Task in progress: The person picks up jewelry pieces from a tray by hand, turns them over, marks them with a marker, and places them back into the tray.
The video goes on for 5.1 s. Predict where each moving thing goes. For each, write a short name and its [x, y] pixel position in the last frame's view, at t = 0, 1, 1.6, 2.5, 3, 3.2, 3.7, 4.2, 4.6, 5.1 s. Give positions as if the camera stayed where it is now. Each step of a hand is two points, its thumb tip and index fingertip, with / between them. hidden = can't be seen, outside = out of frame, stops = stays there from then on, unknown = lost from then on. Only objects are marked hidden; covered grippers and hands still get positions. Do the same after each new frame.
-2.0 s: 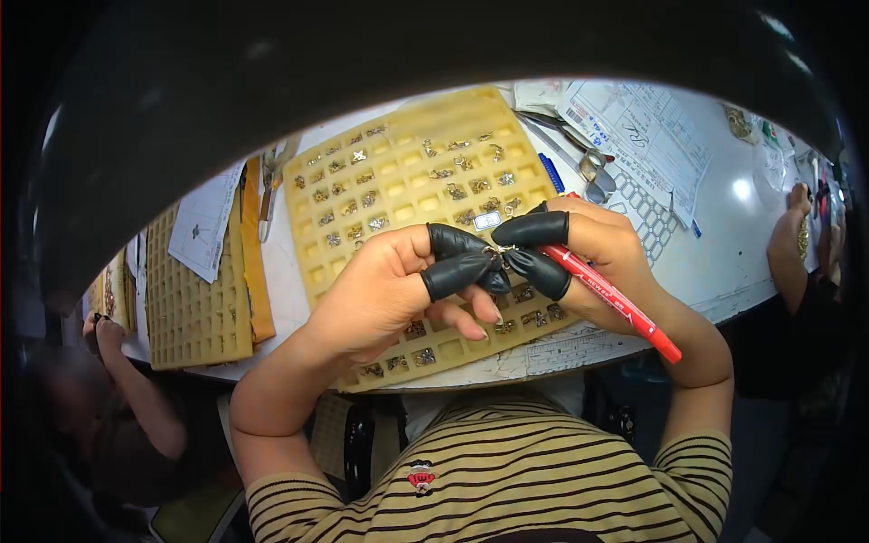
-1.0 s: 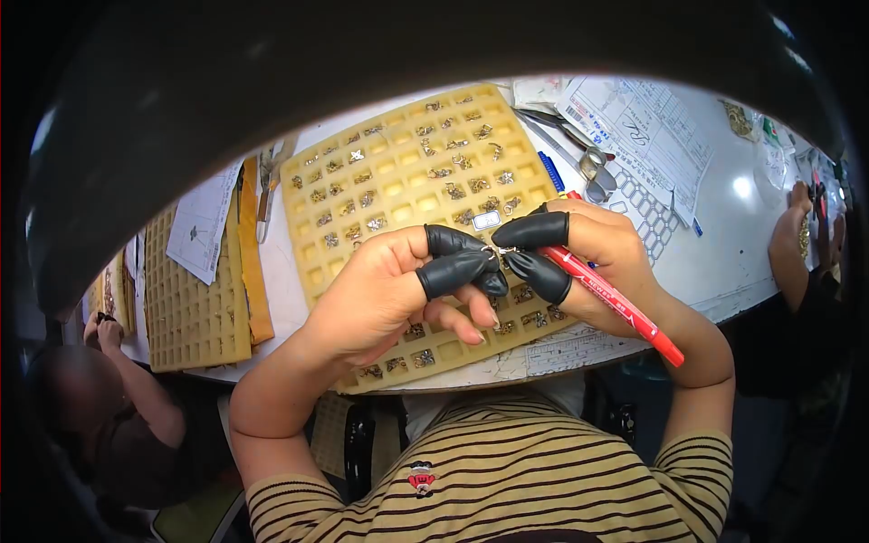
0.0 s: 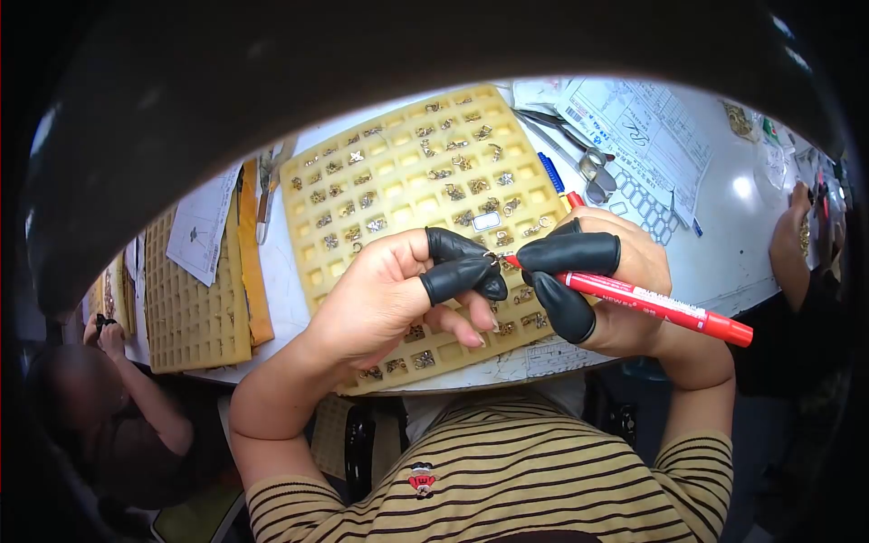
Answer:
red marker pen: [631, 297] [634, 293] [594, 251] [597, 206] [615, 189] [615, 176] [609, 178] [570, 241] [560, 271] [563, 286]
small gold earring: [497, 258] [496, 258] [446, 188] [427, 130] [420, 108] stops
gold earring with star charm: [372, 130] [372, 130] [372, 130] hidden hidden hidden hidden [466, 220] [484, 250] [485, 254]
left hand: [471, 266]/[483, 274] [470, 263]/[483, 273] [416, 217]/[426, 199] [388, 124]/[387, 112] [355, 138]/[354, 124] [359, 138]/[356, 125] [363, 138]/[355, 122] [437, 228]/[445, 200] [457, 266]/[466, 223] [472, 284]/[477, 240]
right hand: [532, 285]/[530, 256] [535, 283]/[532, 258] [539, 232]/[530, 200] [578, 190]/[578, 173] [593, 173]/[599, 161] [596, 165]/[599, 147] [586, 167]/[596, 156] [543, 235]/[519, 202] [520, 274]/[496, 227] [522, 270]/[505, 242]

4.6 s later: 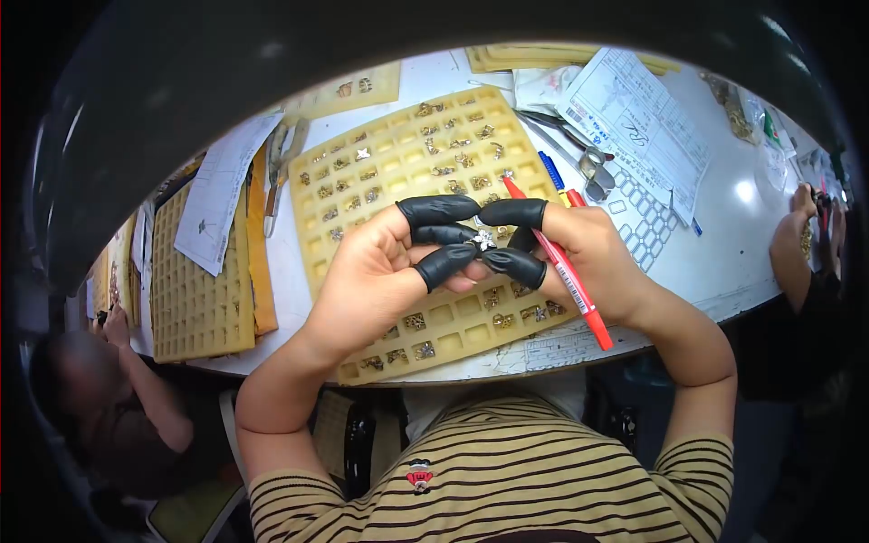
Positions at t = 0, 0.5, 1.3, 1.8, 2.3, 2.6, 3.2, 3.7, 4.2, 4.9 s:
red marker pen: [558, 262] [560, 277] [555, 280] [587, 267] [612, 271] [606, 277] [610, 275] [577, 285] [564, 294] [606, 280]
left hand: [458, 255]/[467, 214] [472, 272]/[477, 231] [465, 268]/[470, 239] stops
right hand: [519, 265]/[496, 219] [521, 262]/[504, 234] [526, 268]/[505, 234] [521, 253]/[514, 218] [519, 263]/[517, 235] [515, 269]/[518, 240] [527, 261]/[522, 230] [519, 263]/[514, 238] [525, 270]/[530, 251] [515, 271]/[515, 244]

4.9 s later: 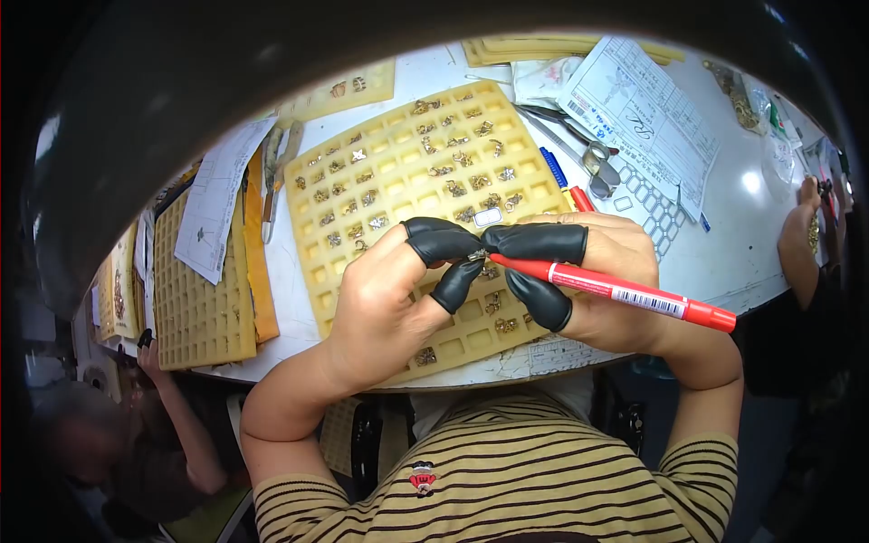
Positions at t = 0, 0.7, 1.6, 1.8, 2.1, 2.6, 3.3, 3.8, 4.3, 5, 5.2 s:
red marker pen: [611, 288] [611, 291] [592, 298] [591, 289] [594, 291] [610, 298] [609, 301] [611, 301] [580, 297] [591, 289] [604, 300]
left hand: [461, 275]/[467, 247] [463, 273]/[470, 246] [467, 274]/[476, 244] [468, 275]/[475, 245] [468, 275]/[476, 245] [473, 275]/[484, 251] [474, 276]/[485, 252] [471, 275]/[483, 251] [469, 270]/[482, 241] [476, 276]/[489, 250] [475, 275]/[489, 249]
right hand: [515, 279]/[513, 252] [526, 271]/[517, 240] [529, 269]/[518, 235] [531, 259]/[522, 215] [527, 259]/[522, 217] [512, 287]/[510, 251] [514, 286]/[512, 253] [519, 286]/[514, 255] [536, 280]/[535, 260] [527, 270]/[528, 220] [512, 284]/[510, 250]

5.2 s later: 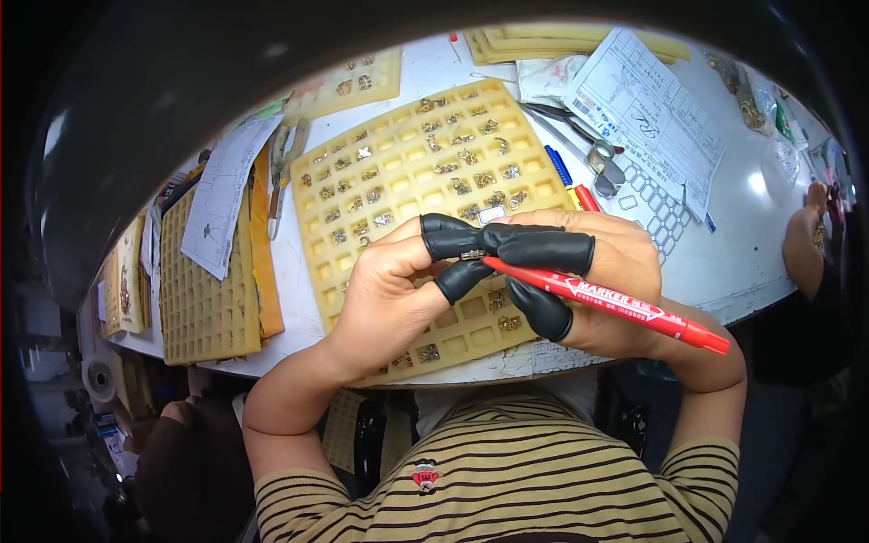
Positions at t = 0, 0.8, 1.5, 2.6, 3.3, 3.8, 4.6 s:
red marker pen: [606, 299] [607, 295] [583, 270] [597, 254] [579, 275] [579, 275] [577, 282]
gold earring with star charm: [474, 254] [476, 252] [476, 256] [491, 242] [489, 243] [490, 243] [494, 248]
left hand: [478, 273]/[492, 247] [480, 274]/[491, 251] [479, 274]/[490, 250] [474, 267]/[486, 255] [462, 271]/[472, 238] stops
right hand: [515, 281]/[512, 246] [527, 268]/[516, 238] [537, 253]/[525, 225] [523, 247]/[505, 239] [511, 264]/[507, 225] [511, 266]/[507, 223] [514, 270]/[510, 232]

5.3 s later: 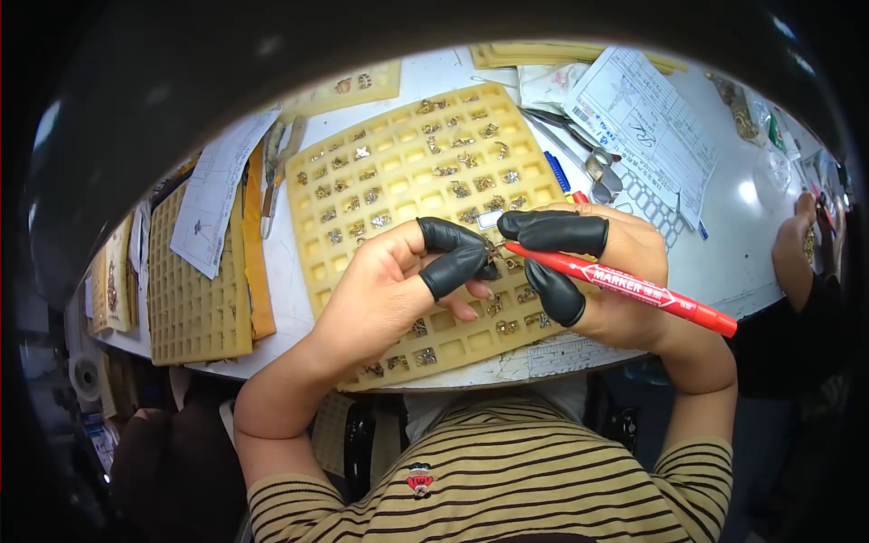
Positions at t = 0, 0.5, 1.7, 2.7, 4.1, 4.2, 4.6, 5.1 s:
red marker pen: [621, 284] [614, 292] [577, 287] [588, 286] [589, 284] [586, 287] [588, 287] [594, 279]
left hand: [470, 256]/[473, 257] [469, 256]/[472, 260] [474, 263]/[486, 263] [469, 268]/[480, 262] [472, 268]/[491, 274] [468, 262]/[490, 273] [467, 264]/[486, 267] [467, 263]/[486, 266]
right hand: [530, 270]/[529, 237] [523, 284]/[522, 247] [532, 273]/[518, 234] [524, 270]/[518, 233] [514, 276]/[507, 241] [514, 276]/[505, 241] [522, 272]/[512, 242] [523, 265]/[515, 237]

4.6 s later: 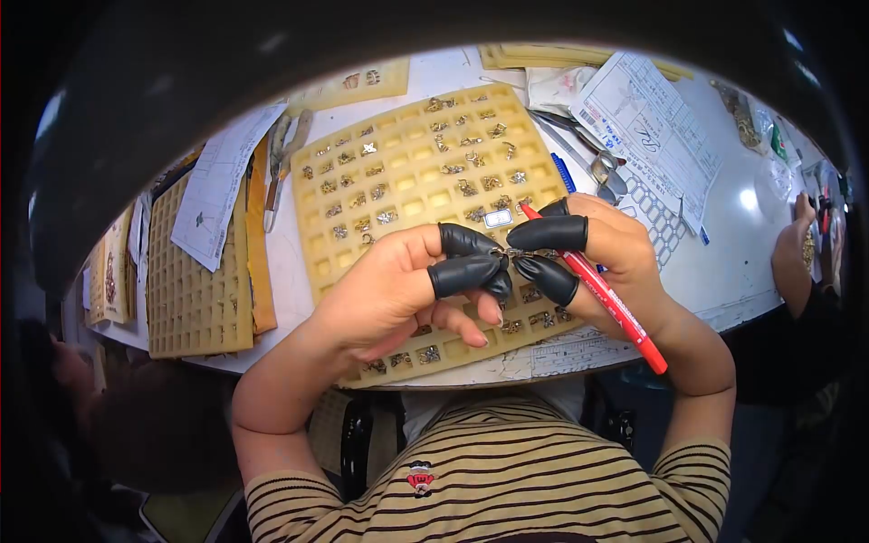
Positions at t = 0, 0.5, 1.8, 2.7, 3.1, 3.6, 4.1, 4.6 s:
red marker pen: [596, 288] [602, 280] [592, 287] [579, 190] [453, 134] [404, 120] [401, 214] [387, 313]
gold earring with star charm: [508, 252] [512, 248] [508, 248] [510, 148] [419, 113] [390, 122] [364, 131] [364, 131]
left hand: [478, 262]/[495, 265] [478, 261]/[495, 264] [482, 276]/[487, 248] [284, 143]/[289, 113] [278, 138]/[275, 109] [234, 139]/[233, 118] [207, 150]/[199, 122] [218, 160]/[216, 125]
right hand: [531, 271]/[523, 241] [532, 264]/[524, 237] [542, 271]/[527, 238] [542, 175]/[528, 148] [443, 123]/[437, 113] [401, 110]/[392, 102] [384, 190]/[373, 185] [366, 285]/[359, 280]

